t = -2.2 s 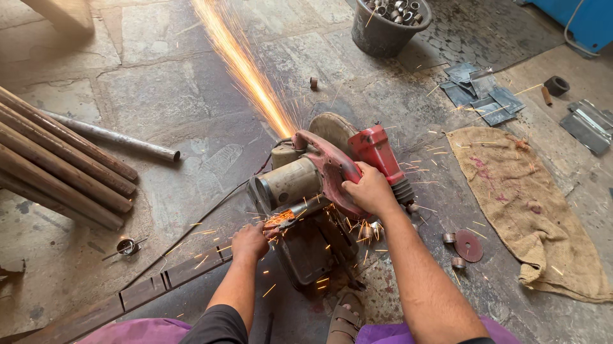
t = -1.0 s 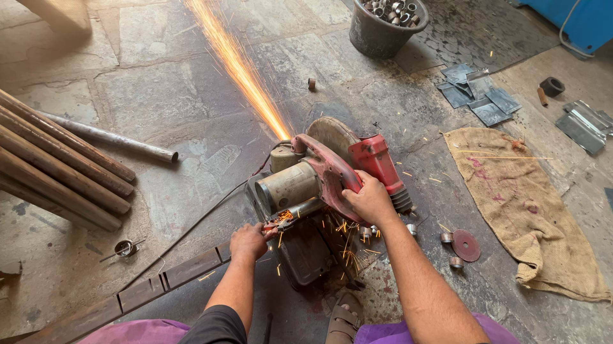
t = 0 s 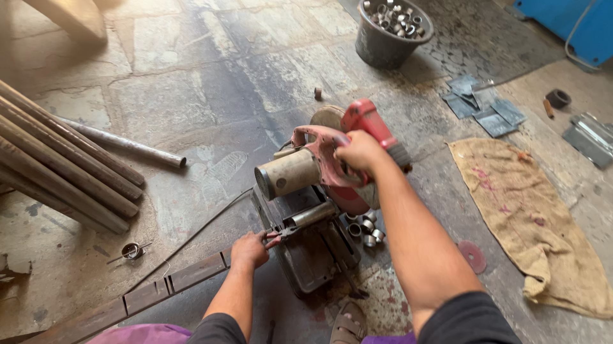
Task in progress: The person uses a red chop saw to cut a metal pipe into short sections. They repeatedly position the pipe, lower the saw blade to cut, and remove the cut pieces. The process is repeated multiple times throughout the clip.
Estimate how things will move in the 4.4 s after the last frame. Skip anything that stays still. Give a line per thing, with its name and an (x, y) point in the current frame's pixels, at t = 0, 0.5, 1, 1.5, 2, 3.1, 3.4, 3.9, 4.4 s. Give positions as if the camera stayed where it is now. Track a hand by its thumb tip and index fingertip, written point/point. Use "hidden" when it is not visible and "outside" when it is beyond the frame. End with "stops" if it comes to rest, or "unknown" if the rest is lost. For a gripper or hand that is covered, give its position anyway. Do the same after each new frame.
red chop saw: (330, 158) (318, 148) (317, 151) (319, 164) (319, 168) (321, 169) (321, 171) (321, 173) (322, 176)
left hand: (271, 243)/(264, 236) (282, 240)/(270, 236) stops
right hand: (339, 155)/(340, 153) (325, 133)/(330, 134) (327, 138)/(329, 138) (330, 160)/(332, 159) (331, 168)/(332, 164) (332, 170)/(335, 163) (333, 172)/(337, 166) (334, 177)/(336, 168) (336, 182)/(338, 171)

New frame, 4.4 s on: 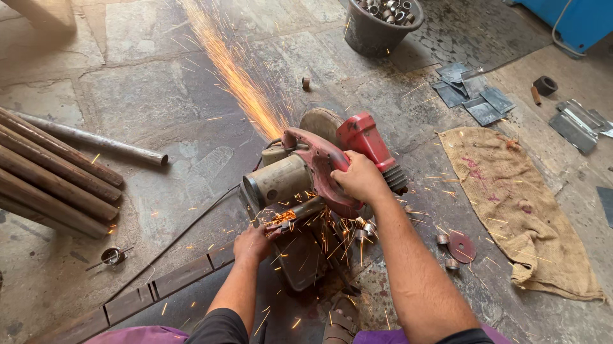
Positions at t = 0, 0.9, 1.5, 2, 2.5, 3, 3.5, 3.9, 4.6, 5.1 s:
red chop saw: (319, 168) (320, 172) (320, 173) (321, 175) (321, 176) (321, 177) (324, 182) (316, 159) stops
red-handled pliers: (277, 228) (276, 230) (277, 229) (276, 229) (276, 230) (276, 228) (278, 226) (277, 231) (273, 239) (240, 234)
short steel pipe: (307, 208) (306, 209) (306, 209) (304, 209) (304, 210) (305, 209) (306, 210) (309, 211) (304, 217) (262, 202)
left hand: (280, 232)/(266, 231) (280, 236)/(266, 228) (279, 233)/(266, 228) (279, 231)/(265, 228) (280, 231)/(264, 230) (282, 229)/(265, 227) (282, 228)/(265, 227) (281, 236)/(265, 232) (268, 245)/(260, 239) (226, 257)/(220, 234)
right hand: (334, 174)/(335, 162) (336, 184)/(339, 168) (338, 187)/(341, 171) (337, 190)/(340, 174) (338, 193)/(342, 176) (338, 194)/(342, 177) (340, 200)/(345, 181) (325, 154)/(325, 152) (319, 143)/(323, 142) (319, 143)/(321, 141)

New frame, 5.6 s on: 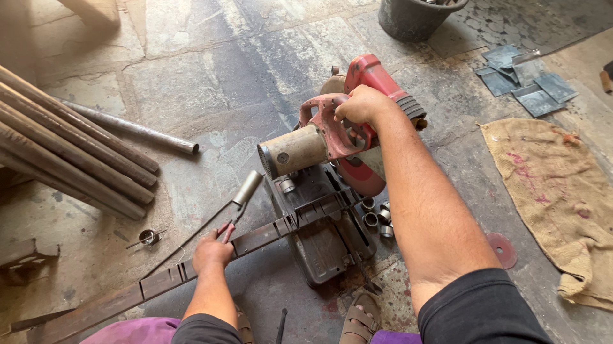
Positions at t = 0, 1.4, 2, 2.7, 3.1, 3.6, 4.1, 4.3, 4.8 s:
red chop saw: (335, 133) (337, 138) (336, 138) (334, 139) (334, 139) (337, 146) (337, 151) stops
red-handled pliers: (233, 223) (303, 225) (303, 221) (308, 219) stops
short steel pipe: (248, 187) (336, 206) (336, 203) (341, 201) (342, 201) (342, 202) (339, 203) stops
left hand: (223, 248)/(216, 229) (303, 233)/(291, 231) (286, 235)/(289, 227) (295, 229)/(296, 224) (300, 226)/(298, 223) (306, 224)/(297, 224) stops
right hand: (340, 120)/(342, 118) (342, 125)/(346, 125) (343, 127)/(346, 126) (342, 129)/(345, 127) (344, 128)/(345, 127) (351, 142)/(353, 142) (352, 152)/(351, 148) stops

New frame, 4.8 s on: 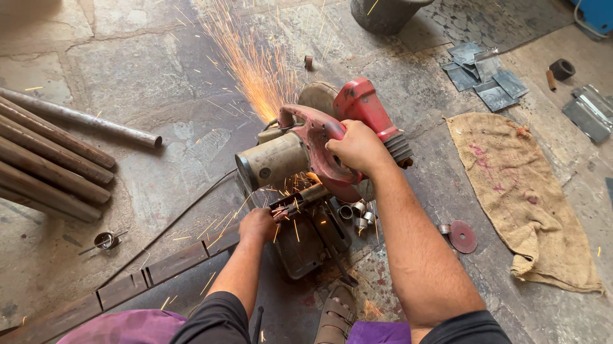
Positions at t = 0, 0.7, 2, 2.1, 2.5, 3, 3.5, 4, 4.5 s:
right hand: (331, 146)/(333, 141) (332, 148)/(334, 143) (332, 155)/(334, 143) (331, 155)/(333, 143) (332, 159)/(335, 146) (335, 162)/(339, 147) (336, 165)/(340, 150) (337, 170)/(341, 153) (337, 173)/(341, 157)

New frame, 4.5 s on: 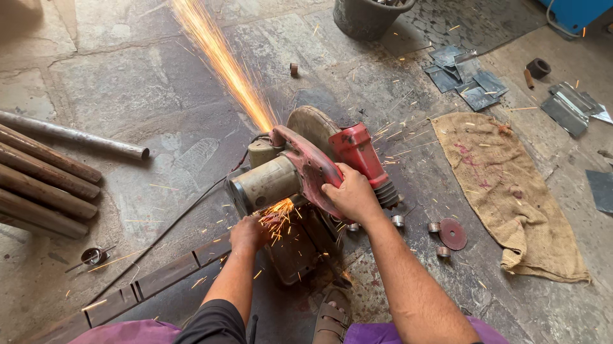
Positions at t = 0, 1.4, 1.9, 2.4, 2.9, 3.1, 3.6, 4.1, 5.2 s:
red chop saw: (307, 168) (309, 170) (308, 166) (301, 144) (299, 140) (297, 139) (296, 141) stops
red-handled pliers: (272, 218) (273, 218) (275, 220) (278, 220) (280, 229) (276, 225) (265, 216) (265, 222) (269, 223)
short steel pipe: (299, 201) (298, 202) (302, 201) (307, 202) (314, 221) (304, 211) (296, 203) stops
left hand: (264, 228)/(260, 222) (276, 221)/(261, 220) (277, 222)/(263, 225) (267, 231)/(264, 228) (267, 237)/(263, 231) (256, 238)/(256, 229) (263, 227)/(253, 226) (250, 236)/(248, 220) (259, 246)/(259, 235)
right hand: (324, 186)/(328, 169) (326, 192)/(331, 174) (325, 179)/(326, 169) (305, 128)/(308, 127) (305, 126)/(308, 125) (303, 126)/(305, 124) (301, 129)/(304, 128) (299, 132)/(303, 132) (300, 134)/(304, 132)

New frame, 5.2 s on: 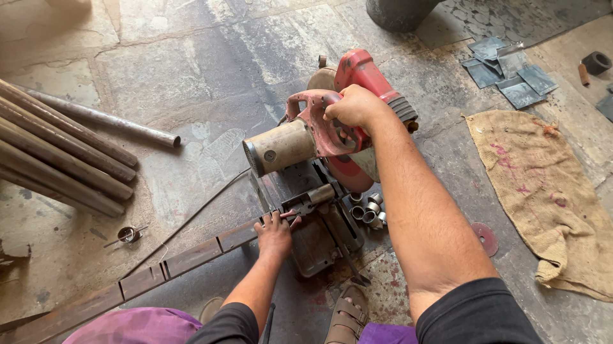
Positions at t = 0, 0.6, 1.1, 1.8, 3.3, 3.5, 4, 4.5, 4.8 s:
red chop saw: (322, 129) (321, 130) (320, 133) (320, 138) stops
red-handled pliers: (294, 213) (304, 206) stops
left hand: (282, 234)/(283, 223) (292, 218)/(294, 208) (304, 208)/(294, 205) (303, 208)/(291, 206) (305, 209)/(291, 206) (306, 210)/(291, 207) (305, 210)/(291, 204) (293, 209)/(290, 206) (291, 211)/(290, 207)
right hand: (329, 118)/(333, 117) (328, 120)/(332, 120) (331, 127)/(331, 126) (334, 139)/(336, 137) (334, 141)/(337, 139) (333, 142)/(336, 140) (332, 145)/(336, 142) stops

